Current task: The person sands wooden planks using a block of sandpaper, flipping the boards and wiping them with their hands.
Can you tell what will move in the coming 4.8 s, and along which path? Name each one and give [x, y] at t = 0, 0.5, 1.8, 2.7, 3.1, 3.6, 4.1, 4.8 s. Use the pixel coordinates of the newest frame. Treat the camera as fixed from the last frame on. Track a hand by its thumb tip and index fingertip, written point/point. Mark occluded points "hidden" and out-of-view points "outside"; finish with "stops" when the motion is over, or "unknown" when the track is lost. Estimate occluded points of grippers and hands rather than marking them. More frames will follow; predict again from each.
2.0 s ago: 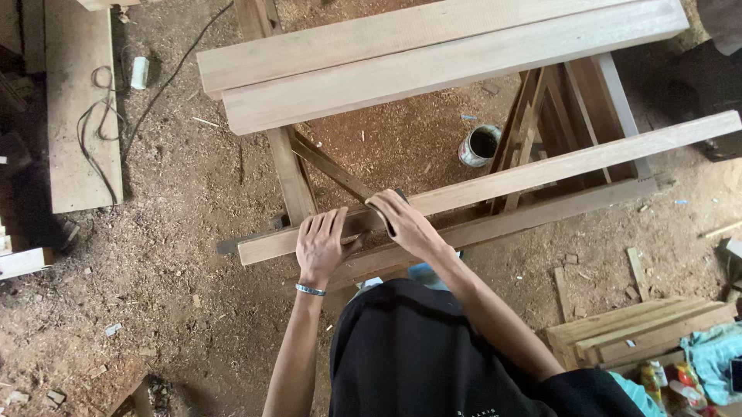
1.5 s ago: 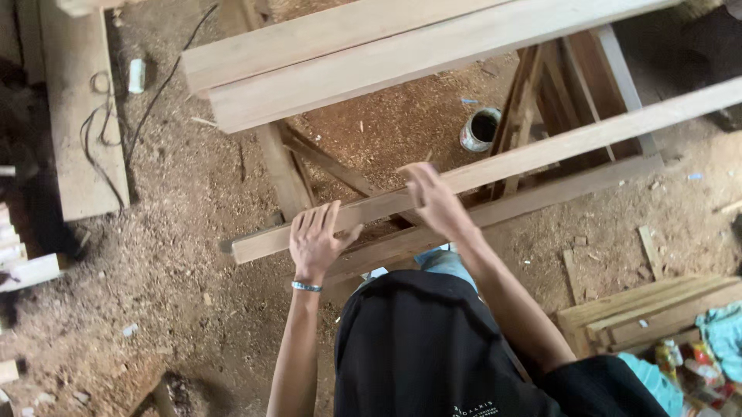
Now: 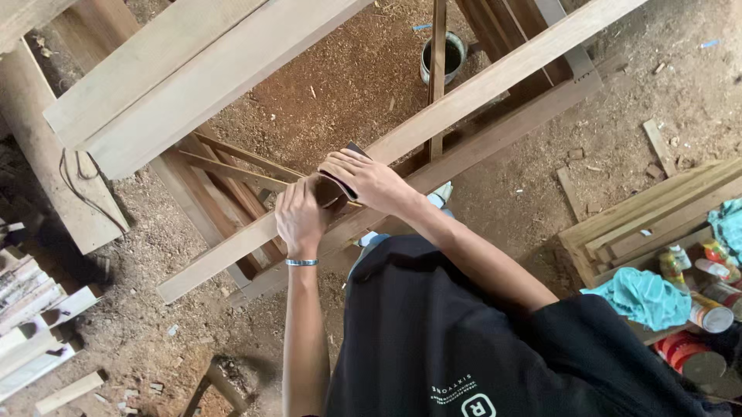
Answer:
long narrow wooden plank: [415, 131] [409, 142] [404, 136] [373, 175] [368, 176] [396, 149] [397, 159] [405, 161]
dark sandpaper block: [344, 169] [435, 111] [323, 167] [239, 238] [175, 281] [286, 212] [223, 265] [241, 275]
left hand: [323, 194]/[312, 175] [352, 195]/[315, 180] [335, 202]/[287, 173] [268, 241]/[243, 225] [193, 276]/[177, 264] [306, 218]/[288, 198] [249, 281]/[245, 268] [264, 280]/[253, 260]
right hand: [336, 176]/[324, 166] [424, 101]/[421, 99] [312, 158]/[298, 150] [333, 164]/[337, 164] [324, 168]/[331, 174] [326, 169]/[337, 164] [331, 175]/[343, 177] [336, 190]/[345, 183]

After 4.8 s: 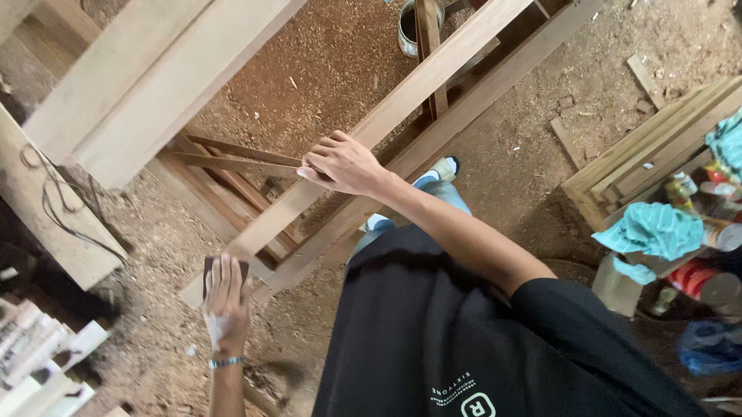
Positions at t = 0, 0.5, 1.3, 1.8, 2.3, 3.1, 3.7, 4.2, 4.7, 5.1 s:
long narrow wooden plank: [371, 130] [389, 126] [412, 100] [425, 86] [397, 106] [353, 137] [352, 145] [352, 144] [374, 123] [380, 131]
dark sandpaper block: [226, 273] [316, 195] [316, 191] [383, 116] [290, 185] [188, 279] [262, 227] [247, 218] [273, 232] [335, 196]
left hand: [250, 275]/[235, 256] [335, 205]/[328, 184] [318, 204]/[327, 182] [384, 136]/[393, 109] [300, 201]/[300, 181] [202, 275]/[192, 261] [274, 238]/[276, 230] [259, 231]/[251, 207] [274, 249]/[279, 230] [344, 213]/[343, 189]
right hand: [304, 170]/[314, 163] [327, 147]/[323, 147] unknown

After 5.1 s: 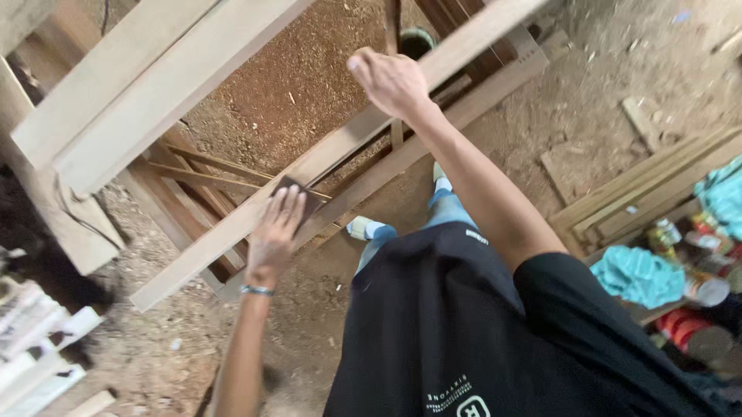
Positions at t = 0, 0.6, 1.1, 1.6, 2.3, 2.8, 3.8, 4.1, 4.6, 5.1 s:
long narrow wooden plank: [348, 138] [358, 130] [366, 124] [353, 138] [368, 159] [382, 159] [387, 151] [396, 134] [405, 126] [394, 136]
dark sandpaper block: [296, 199] [434, 76] [409, 77] [414, 62] [501, 70] [526, 18] outside hidden hidden hidden
left hand: [305, 216]/[302, 192] [431, 94]/[441, 68] [416, 95]/[419, 72] [429, 87]/[419, 62] [484, 72]/[482, 60] [376, 147]/[362, 142] [369, 146]/[361, 139] [369, 145]/[361, 138] [366, 142]/[359, 132] [358, 150]/[349, 140]

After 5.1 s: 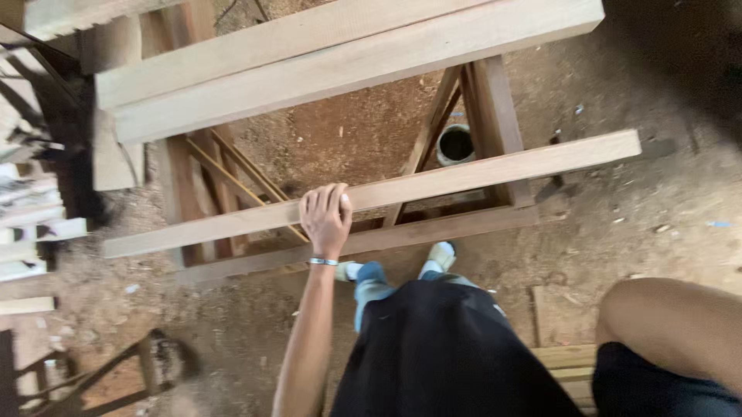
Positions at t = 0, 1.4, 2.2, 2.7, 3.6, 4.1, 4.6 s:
long narrow wooden plank: [369, 196] [290, 210] [321, 206] [331, 201] [333, 203] stops
dark sandpaper block: hidden hidden [386, 198] [444, 167] [595, 143] [605, 142] [468, 151]
left hand: [342, 191]/[340, 180] [340, 216]/[322, 188] [334, 226]/[324, 192] [311, 200]/[318, 182] [299, 184]/[296, 200] [309, 184]/[308, 188] [312, 183]/[312, 183]
right hand: [642, 209]/[656, 193] [463, 221]/[463, 197] [384, 202]/[378, 186] [439, 171]/[448, 152] [593, 139]/[575, 139] [586, 146]/[600, 128] [459, 159]/[462, 137]

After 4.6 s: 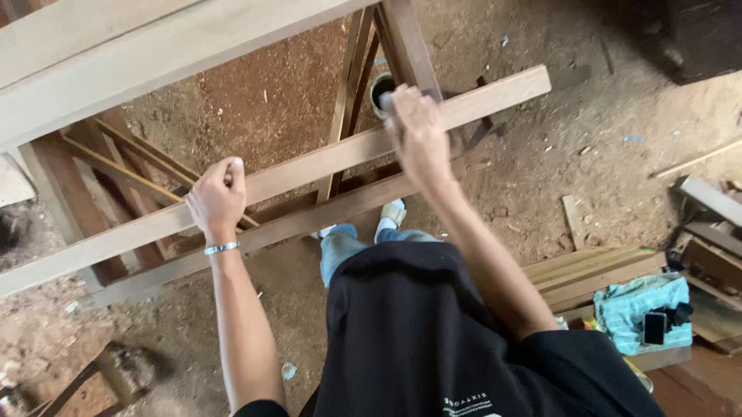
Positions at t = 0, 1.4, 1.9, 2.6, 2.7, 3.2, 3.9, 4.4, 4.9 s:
long narrow wooden plank: [267, 183] [299, 177] [262, 187] [241, 203] [244, 201] [247, 192] [252, 185] [264, 179] [267, 190]
dark sandpaper block: [401, 107] [166, 211] [66, 263] [11, 290] outside [46, 269] [29, 281] [142, 242] [145, 238]
left hand: [234, 162]/[234, 162] [167, 234]/[171, 211] [81, 277]/[68, 251] [7, 309]/outside outside [66, 277]/[50, 262] [42, 290]/[33, 277] [170, 247]/[145, 228] [175, 230]/[162, 217]
right hand: [393, 116]/[392, 92] [285, 129]/[285, 125] [255, 152]/[269, 154] [223, 167]/[242, 172] [222, 163]/[244, 163] [229, 153]/[248, 160] [245, 144]/[263, 156] [254, 148]/[266, 151] [256, 161]/[281, 166]

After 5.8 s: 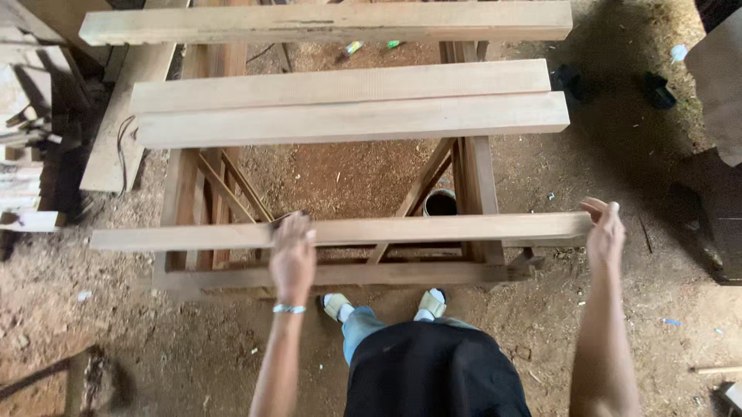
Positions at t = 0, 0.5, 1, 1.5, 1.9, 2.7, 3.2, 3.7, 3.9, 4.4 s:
long narrow wooden plank: [342, 231] [348, 234] [329, 214] [340, 220] [374, 212] [387, 220] [400, 218] [392, 219] [388, 220] [388, 213]
dark sandpaper block: [291, 226] [409, 230] [397, 212] [407, 228] [516, 211] [571, 226] [558, 230] [558, 231] [576, 222] [587, 217]
left hand: [310, 231]/[305, 214] [417, 240]/[420, 218] [419, 231]/[416, 208] [408, 246]/[420, 231] [523, 236]/[535, 216] [563, 241]/[589, 235] [552, 247]/[575, 235] [556, 248]/[575, 234] [581, 242]/[593, 224] [583, 235]/[604, 218]
right hand: [616, 204]/[585, 201] [619, 218]/[572, 202] [613, 215]/[570, 208] [602, 228]/[558, 221] [616, 230]/[601, 218] [611, 234]/[574, 227] [611, 232]/[567, 225] [608, 234]/[568, 227] [597, 229]/[590, 224] [589, 226]/[616, 234]

